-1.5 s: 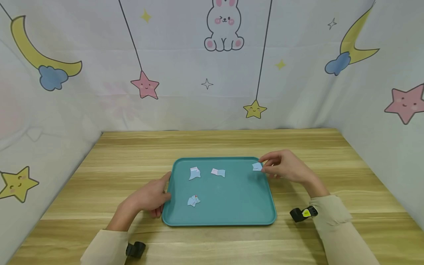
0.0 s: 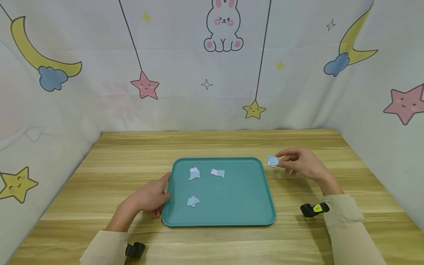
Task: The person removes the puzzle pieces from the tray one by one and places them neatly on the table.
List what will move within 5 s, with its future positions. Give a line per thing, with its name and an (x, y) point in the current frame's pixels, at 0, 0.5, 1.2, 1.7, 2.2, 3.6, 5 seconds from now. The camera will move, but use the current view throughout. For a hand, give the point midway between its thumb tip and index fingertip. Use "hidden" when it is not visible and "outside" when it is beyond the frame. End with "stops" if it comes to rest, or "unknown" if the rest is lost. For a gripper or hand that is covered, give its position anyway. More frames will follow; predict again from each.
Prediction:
small light blue puzzle piece: (274, 161) (281, 159) (290, 157) (296, 158) (300, 159) (306, 160) (306, 162)
right hand: (273, 160) (279, 158) (288, 157) (294, 157) (298, 157) (304, 157) (297, 144)

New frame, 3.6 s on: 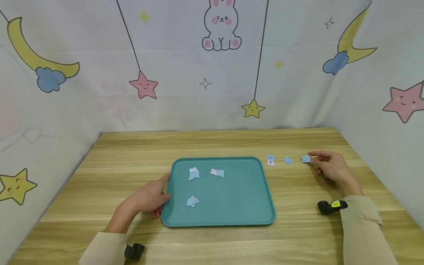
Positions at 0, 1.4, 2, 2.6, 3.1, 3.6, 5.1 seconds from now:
right hand: (304, 156) (296, 143) (276, 144) (249, 157) (230, 169) (215, 184) (197, 199)

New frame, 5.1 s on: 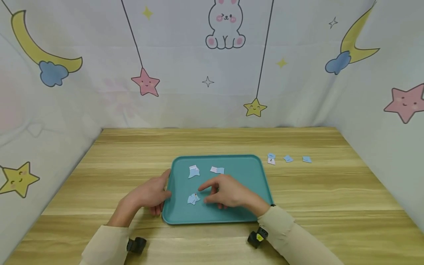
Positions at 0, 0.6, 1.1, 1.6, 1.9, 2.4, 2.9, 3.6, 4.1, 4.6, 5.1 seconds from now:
blue star-shaped puzzle piece: (193, 199) (193, 199) (194, 201) (195, 199) (199, 195) (209, 182) (216, 176) (231, 176) (247, 174) (259, 173) (271, 172)
right hand: (198, 195) (196, 198) (195, 198) (196, 197) (200, 192) (210, 180) (217, 175) (232, 174) (247, 173) (259, 171) (271, 170)

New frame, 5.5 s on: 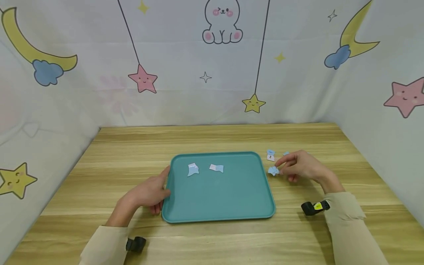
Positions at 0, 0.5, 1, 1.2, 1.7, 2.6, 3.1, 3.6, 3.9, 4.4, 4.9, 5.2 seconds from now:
right hand: (273, 169) (272, 170) (272, 171) (272, 171) (273, 165) (252, 162) (243, 163) (237, 163) (235, 164) (229, 166) (224, 167) (220, 167)

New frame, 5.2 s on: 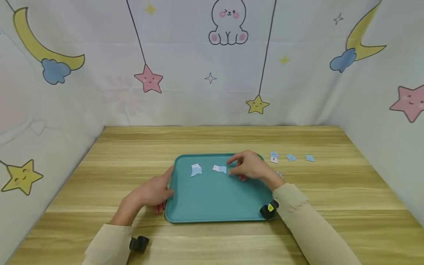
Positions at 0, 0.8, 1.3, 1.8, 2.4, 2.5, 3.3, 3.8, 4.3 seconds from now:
oblong pink and blue puzzle piece: (220, 169) (220, 169) (219, 169) (221, 169) (224, 169) (225, 168) (232, 169) (241, 169) (251, 170)
right hand: (224, 168) (222, 170) (221, 170) (222, 169) (226, 169) (227, 169) (235, 168) (244, 168) (253, 170)

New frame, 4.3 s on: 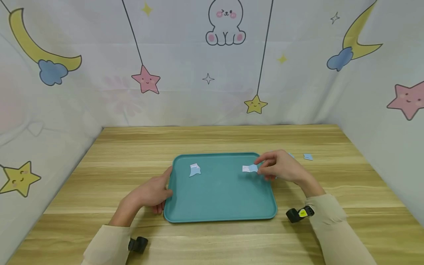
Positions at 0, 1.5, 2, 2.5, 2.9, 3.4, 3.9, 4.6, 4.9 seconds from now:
oblong pink and blue puzzle piece: (250, 169) (275, 175) (279, 175) (285, 173) (288, 172) (292, 172) (296, 173) stops
right hand: (252, 168) (277, 172) (281, 172) (287, 168) (289, 167) (292, 167) (295, 168) (297, 169) (299, 167)

